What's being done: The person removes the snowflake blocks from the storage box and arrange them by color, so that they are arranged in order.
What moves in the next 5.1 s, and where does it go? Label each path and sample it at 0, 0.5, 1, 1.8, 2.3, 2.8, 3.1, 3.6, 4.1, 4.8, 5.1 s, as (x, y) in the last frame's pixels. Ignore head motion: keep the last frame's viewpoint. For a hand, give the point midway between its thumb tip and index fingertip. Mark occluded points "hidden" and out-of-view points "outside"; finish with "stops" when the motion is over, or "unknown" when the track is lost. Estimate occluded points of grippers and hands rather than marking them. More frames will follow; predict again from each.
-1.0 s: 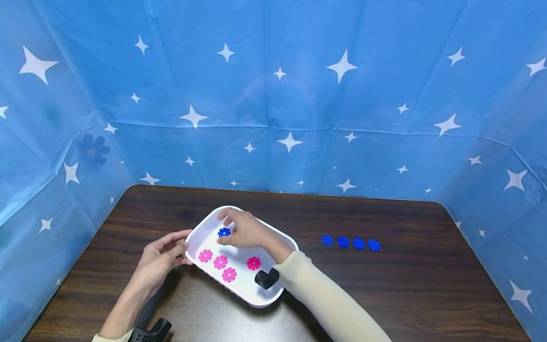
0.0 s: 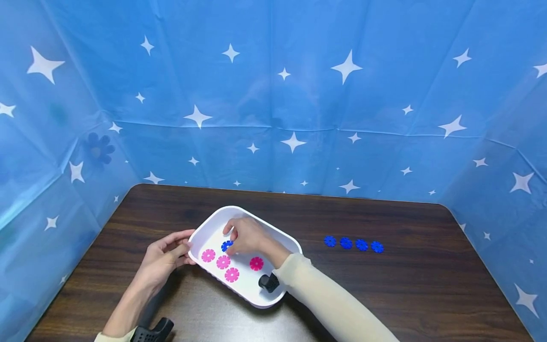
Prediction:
blue snowflake block: (227, 246) (224, 248) (224, 243) (241, 237) (267, 232) (296, 229) (316, 229) (350, 230) (377, 238) (392, 245) (393, 246)
right hand: (224, 239) (223, 243) (224, 237) (240, 231) (264, 227) (290, 224) (309, 223) (341, 225) (366, 230) (383, 240) (383, 239)

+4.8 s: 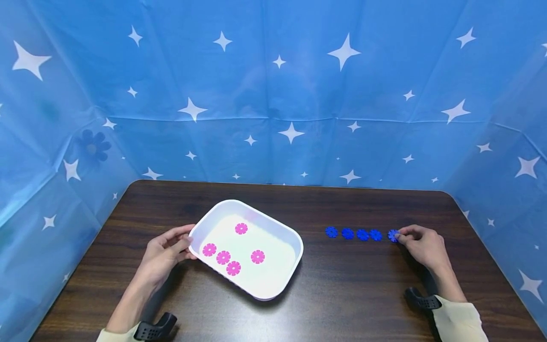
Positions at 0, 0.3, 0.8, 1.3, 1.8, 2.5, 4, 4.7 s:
right hand: (385, 230) (385, 230) (372, 221) (348, 219) (321, 221) (275, 231) (249, 255) (248, 252)

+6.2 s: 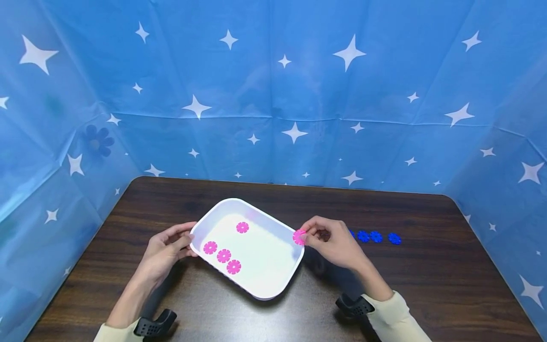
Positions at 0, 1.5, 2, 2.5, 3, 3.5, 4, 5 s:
pink snowflake block: (300, 237) (334, 251) stops
pink snowflake block: (242, 227) (242, 227) (242, 227) (242, 227) (242, 227) (242, 227) (242, 227) (234, 243)
right hand: (295, 231) (320, 235) (298, 224) (270, 223) (249, 222) (231, 222) (228, 230) (232, 237)

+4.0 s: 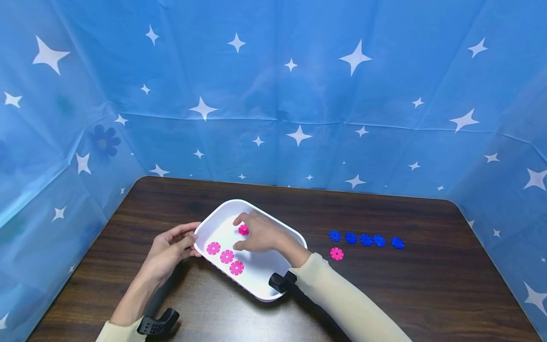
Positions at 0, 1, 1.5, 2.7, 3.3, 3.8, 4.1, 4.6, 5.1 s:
pink snowflake block: (244, 229) (237, 244) (239, 246) (266, 234) (302, 231) (336, 235) (349, 243) (355, 253) (355, 254)
right hand: (232, 231) (235, 238) (237, 240) (264, 229) (298, 226) (328, 230) (340, 238) (345, 242) (328, 235)

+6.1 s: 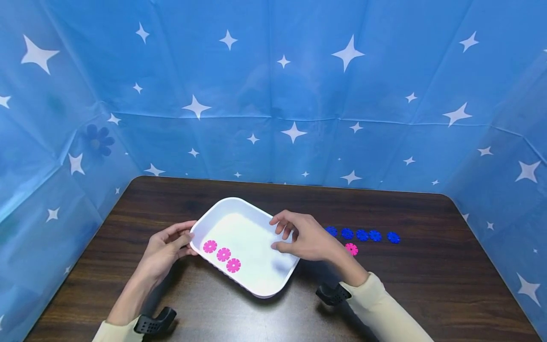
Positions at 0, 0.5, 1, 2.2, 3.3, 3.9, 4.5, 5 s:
pink snowflake block: (233, 265) (233, 265) (233, 265) (242, 260) (286, 236) (317, 233) (353, 240) (365, 249)
right hand: (265, 231) (240, 248) (232, 257) (243, 250) (283, 231) (312, 228) (345, 234) (356, 241)

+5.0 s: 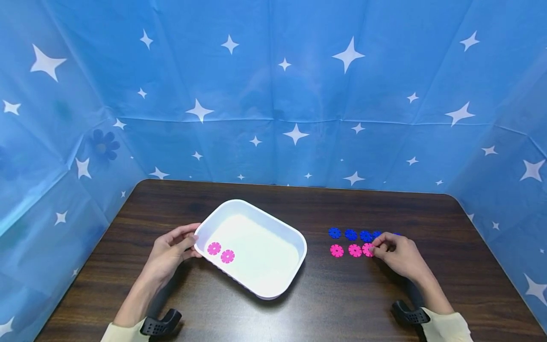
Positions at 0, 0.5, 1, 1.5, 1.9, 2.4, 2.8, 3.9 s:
right hand: (359, 242) (354, 235) (327, 225) (297, 218) (276, 216) (248, 218) (231, 223) (225, 250)

